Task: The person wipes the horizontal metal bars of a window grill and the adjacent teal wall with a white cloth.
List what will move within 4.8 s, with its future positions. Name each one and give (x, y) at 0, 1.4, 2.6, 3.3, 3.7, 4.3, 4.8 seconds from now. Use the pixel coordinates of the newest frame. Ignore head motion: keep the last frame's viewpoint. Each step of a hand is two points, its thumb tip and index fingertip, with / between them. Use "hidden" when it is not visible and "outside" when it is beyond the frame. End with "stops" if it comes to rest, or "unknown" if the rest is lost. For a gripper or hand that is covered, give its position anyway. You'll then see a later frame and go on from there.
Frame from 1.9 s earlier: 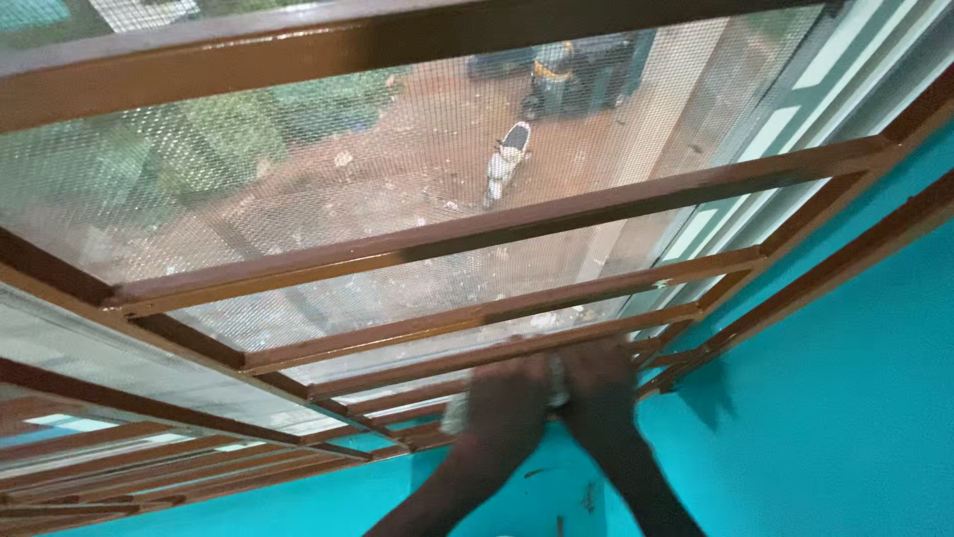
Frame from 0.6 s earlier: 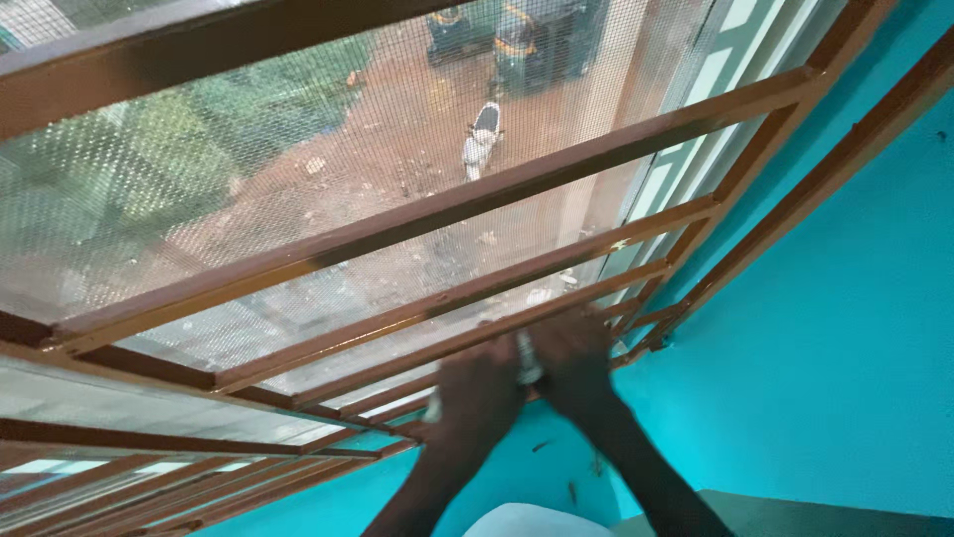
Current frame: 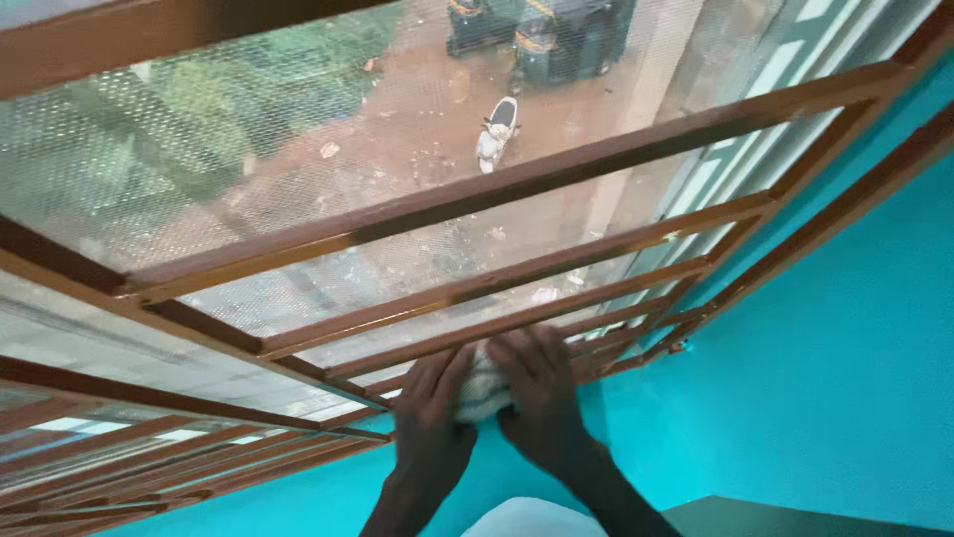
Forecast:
white cloth: (481, 385) (586, 357) (470, 385) (574, 363) (467, 384) (580, 355) (561, 398)
left hand: (466, 400)/(473, 350) (567, 363)/(569, 347) (476, 383)/(465, 366) (563, 379)/(562, 361) (457, 383)/(461, 360) (562, 368)/(564, 350) (544, 416)/(553, 382)
right hand: (502, 390)/(499, 346) (580, 344)/(586, 331) (485, 377)/(490, 377) (576, 351)/(584, 340) (479, 372)/(484, 360) (577, 347)/(584, 329) (559, 399)/(568, 372)

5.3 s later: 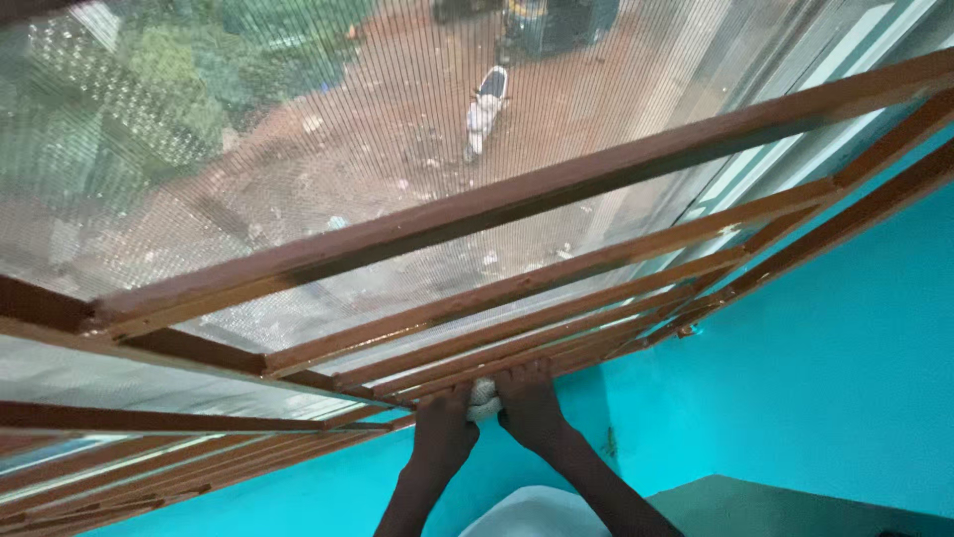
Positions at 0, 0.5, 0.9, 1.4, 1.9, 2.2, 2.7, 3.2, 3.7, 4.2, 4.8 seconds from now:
white cloth: (483, 398) (492, 392) (587, 368) (472, 400) (501, 388) (581, 366) (522, 379) (477, 400) (573, 370) (480, 398) (490, 427)
left hand: (462, 418)/(473, 377) (478, 394)/(479, 370) (571, 372)/(575, 356) (468, 398)/(470, 382) (497, 386)/(492, 370) (568, 371)/(565, 354) (515, 390)/(512, 371) (475, 397)/(468, 371) (560, 383)/(560, 357) (484, 395)/(481, 375) (470, 445)/(473, 412)
right hand: (505, 397)/(497, 375) (508, 375)/(504, 360) (589, 348)/(590, 333) (489, 381)/(492, 380) (514, 378)/(518, 375) (580, 350)/(582, 330) (534, 370)/(540, 368) (495, 397)/(494, 389) (577, 357)/(578, 335) (498, 390)/(497, 383) (509, 426)/(500, 404)

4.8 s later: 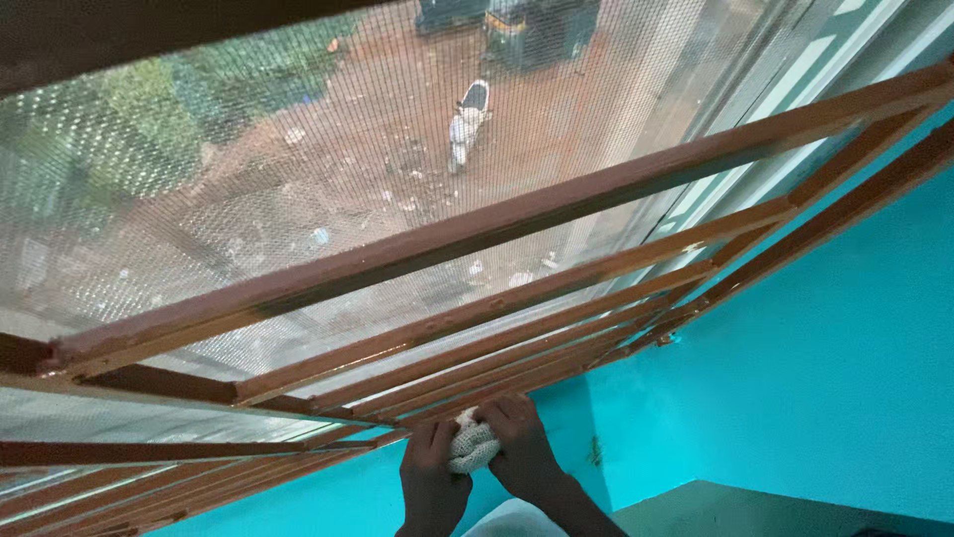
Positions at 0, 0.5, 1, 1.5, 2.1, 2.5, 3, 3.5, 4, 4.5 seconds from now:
white cloth: (473, 443) (455, 430) (462, 415) (463, 408) (550, 374) (548, 383) (514, 396) (463, 415) (547, 385) (468, 408)
left hand: (453, 462)/(455, 428) (440, 447)/(445, 415) (446, 423)/(449, 403) (459, 403)/(456, 379) (544, 378)/(548, 356) (540, 389)/(543, 367) (499, 407)/(502, 398) (454, 416)/(455, 405) (541, 384)/(538, 377) (460, 413)/(462, 400)
right hand: (492, 441)/(482, 420) (475, 422)/(463, 405) (479, 414)/(469, 400) (466, 401)/(462, 384) (550, 371)/(546, 342) (558, 371)/(552, 347) (523, 389)/(521, 374) (472, 403)/(470, 396) (554, 371)/(550, 359) (481, 396)/(478, 380)

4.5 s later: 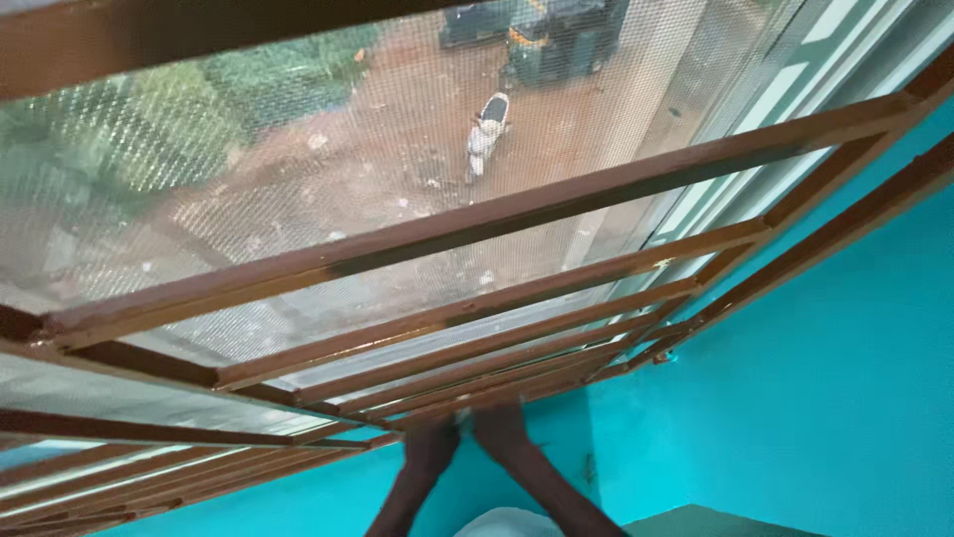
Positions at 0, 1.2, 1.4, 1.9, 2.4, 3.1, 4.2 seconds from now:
white cloth: (464, 419) (499, 433) (487, 428) (456, 424) (456, 421) (491, 424) (446, 433)
left hand: (456, 424)/(459, 411) (482, 442)/(487, 421) (466, 440)/(471, 412) (442, 430)/(446, 419) (444, 430)/(446, 418) (526, 403)/(524, 402) (481, 414)/(480, 416)
right hand: (477, 407)/(475, 391) (521, 443)/(516, 419) (507, 432)/(501, 411) (467, 421)/(459, 399) (467, 418)/(462, 403) (540, 395)/(541, 386) (505, 402)/(500, 390)

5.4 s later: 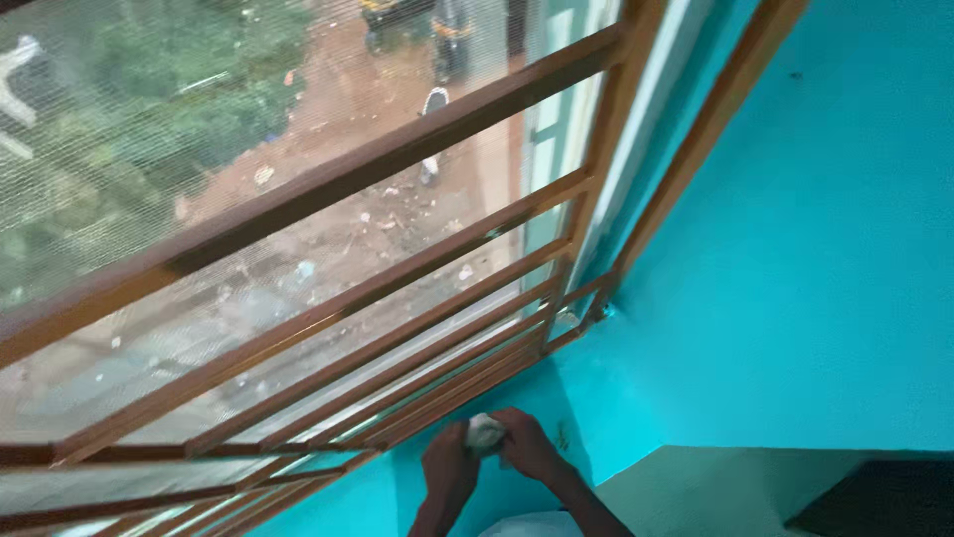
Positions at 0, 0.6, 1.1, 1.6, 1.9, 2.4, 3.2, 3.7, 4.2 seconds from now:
white cloth: (483, 434) (658, 289) (659, 242) (637, 260) (625, 285) (642, 262) (640, 262) (641, 280) (599, 294)
left hand: (469, 447)/(469, 427) (626, 300)/(645, 257) (656, 256)/(648, 198) (655, 269)/(633, 220) (638, 296)/(627, 244) (655, 267)/(640, 229) (652, 270)/(639, 227) (655, 283)/(643, 236) (593, 317)/(591, 271)
right hand: (497, 436)/(485, 422) (650, 347)/(694, 307) (644, 302)/(681, 258) (615, 304)/(652, 268) (616, 319)/(626, 290) (662, 284)/(651, 258) (639, 290)/(643, 263) (616, 312)/(648, 279) (579, 338)/(597, 303)

